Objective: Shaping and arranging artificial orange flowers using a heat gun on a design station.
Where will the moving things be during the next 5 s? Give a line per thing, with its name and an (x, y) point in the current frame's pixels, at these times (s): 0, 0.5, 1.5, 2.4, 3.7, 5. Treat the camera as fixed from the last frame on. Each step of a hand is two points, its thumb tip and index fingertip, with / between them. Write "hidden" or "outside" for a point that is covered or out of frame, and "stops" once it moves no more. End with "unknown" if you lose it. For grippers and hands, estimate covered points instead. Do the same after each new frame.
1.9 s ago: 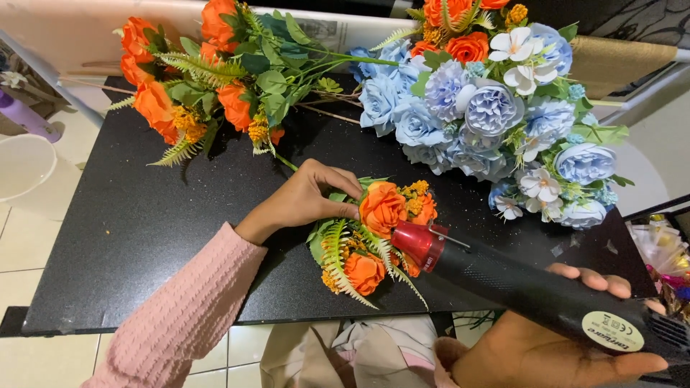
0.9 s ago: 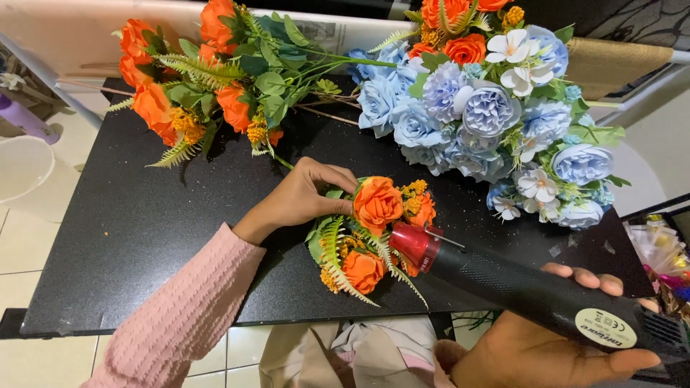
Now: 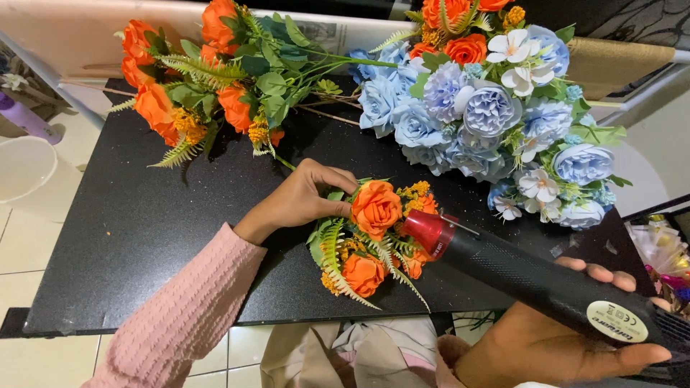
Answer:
left hand: (358, 213)/(369, 201) (353, 212)/(368, 198) (360, 224)/(372, 217) (366, 221)/(371, 216) (364, 211)/(369, 205) (357, 219)/(363, 220)

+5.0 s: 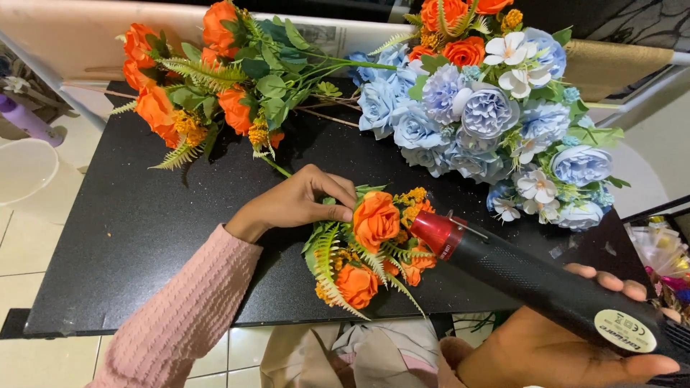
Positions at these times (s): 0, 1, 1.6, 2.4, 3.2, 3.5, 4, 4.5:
black heat gun with red nozzle: (554, 288) (551, 283) (548, 281) (543, 301) (553, 282) (546, 284) (559, 282) (576, 285)
left hand: (355, 220)/(361, 221) (349, 233)/(364, 221) (352, 227)/(366, 222) (355, 212)/(368, 207) (353, 202)/(367, 201) (352, 198)/(367, 196) (346, 205)/(358, 205) (376, 189)/(396, 171)
right hand: (653, 360)/(649, 305) (653, 352)/(654, 305) (648, 349)/(649, 305) (649, 372)/(652, 313) (643, 362)/(659, 310) (646, 359)/(652, 305) (650, 361)/(656, 311) (678, 365)/(680, 314)

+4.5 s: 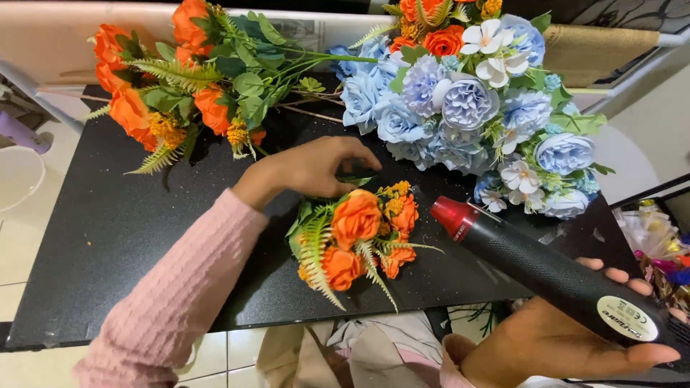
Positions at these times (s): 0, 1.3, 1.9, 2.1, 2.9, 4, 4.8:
black heat gun with red nozzle: (561, 276) (578, 279) (552, 285) (544, 284) (536, 275) (535, 270) (532, 270)
small orange rose bunch with ferns: (351, 233) (354, 219) (350, 219) (348, 221) (347, 229) stops
left hand: (359, 185)/(379, 166) (363, 188)/(386, 184) (360, 187)/(373, 182) (354, 199)/(368, 184) (344, 201)/(356, 191) (350, 210)/(359, 197) (353, 211)/(362, 198)
right hand: (661, 354)/(664, 302) (678, 364)/(677, 306) (648, 360)/(651, 309) (645, 361)/(648, 306) (637, 348)/(646, 299) (635, 346)/(642, 297) (630, 345)/(637, 296)

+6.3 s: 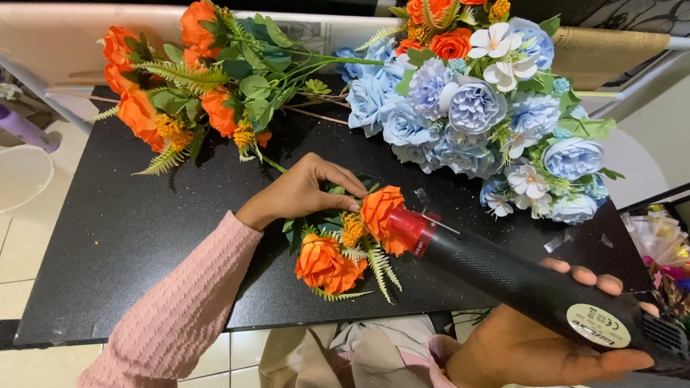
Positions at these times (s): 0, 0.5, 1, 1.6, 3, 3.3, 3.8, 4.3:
left hand: (358, 210)/(369, 196) (359, 206)/(369, 193) (358, 202)/(369, 189) (353, 197)/(362, 185) (357, 202)/(362, 192) stops
right hand: (633, 357)/(639, 302) (637, 366)/(636, 308) (629, 361)/(634, 308) (633, 363)/(637, 311) (631, 363)/(629, 308) (638, 362)/(654, 315) (640, 363)/(653, 316) (636, 360)/(629, 301)

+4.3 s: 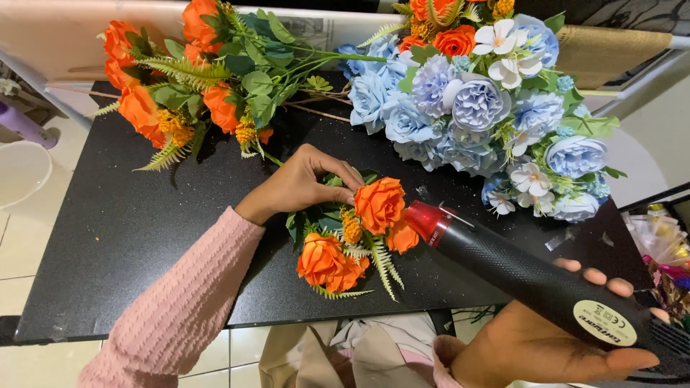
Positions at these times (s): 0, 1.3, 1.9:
right hand: (639, 359)/(632, 300) (642, 359)/(658, 315) (639, 359)/(640, 309)

